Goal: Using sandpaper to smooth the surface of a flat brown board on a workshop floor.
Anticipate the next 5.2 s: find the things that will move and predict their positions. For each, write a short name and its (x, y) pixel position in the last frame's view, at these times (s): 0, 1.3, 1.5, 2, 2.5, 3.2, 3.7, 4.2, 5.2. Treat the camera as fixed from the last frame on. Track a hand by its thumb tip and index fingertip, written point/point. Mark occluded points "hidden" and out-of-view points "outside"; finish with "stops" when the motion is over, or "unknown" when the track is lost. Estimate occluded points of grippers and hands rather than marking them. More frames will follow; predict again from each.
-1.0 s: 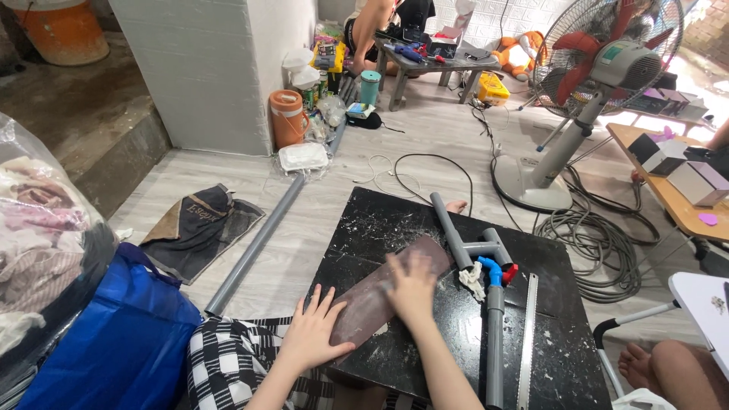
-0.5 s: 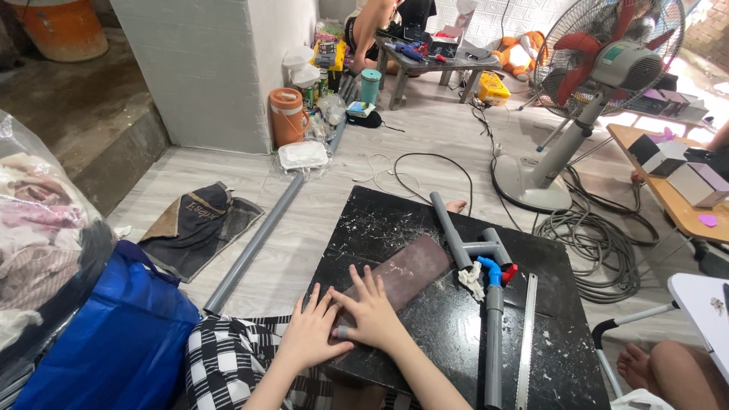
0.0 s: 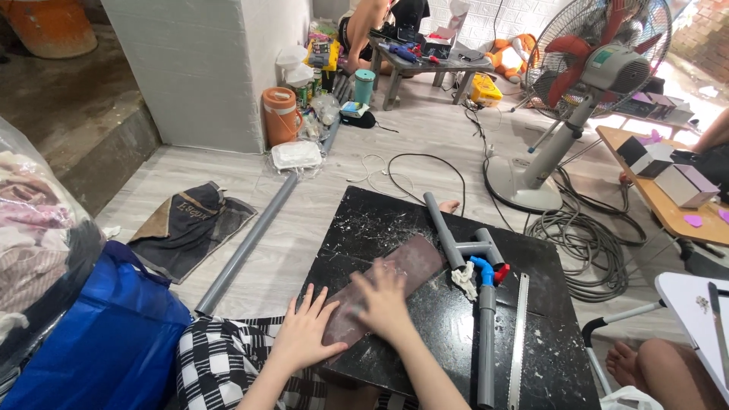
short gray PVC pipe piece: hidden (386, 288) (383, 290) (378, 298) (376, 296) (370, 294) stops
right hand: (344, 309)/(355, 273) (383, 295)/(386, 296) (378, 295)/(383, 292) (377, 308)/(379, 300) (371, 305)/(376, 294) (367, 303)/(369, 290) (363, 296)/(373, 291) (360, 298)/(368, 293) (364, 302)/(366, 289)

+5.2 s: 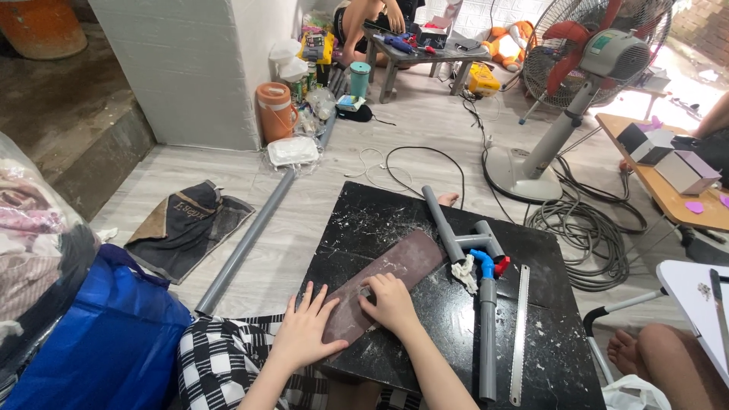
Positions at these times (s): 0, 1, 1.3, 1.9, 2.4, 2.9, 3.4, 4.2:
short gray PVC pipe piece: (366, 292) (353, 302) (382, 281) (402, 276) (408, 271) (400, 274) stops
gray H-shaped PVC pipe assembly: (459, 239) (459, 239) (459, 239) (459, 239) (459, 239) (461, 239) (455, 234) (380, 298)
left hand: (348, 344)/(334, 299) (347, 346)/(335, 300) (348, 344)/(334, 299) (346, 338)/(332, 299) (346, 337)/(332, 299) (347, 335)/(334, 298) (347, 331)/(334, 298) (318, 324)/(317, 304)
right hand: (363, 299)/(365, 286) (352, 309)/(351, 298) (374, 286)/(378, 277) (387, 279)/(400, 275) (398, 268)/(408, 269) (440, 247)/(461, 238) (444, 243)/(457, 228) (394, 319)/(389, 300)

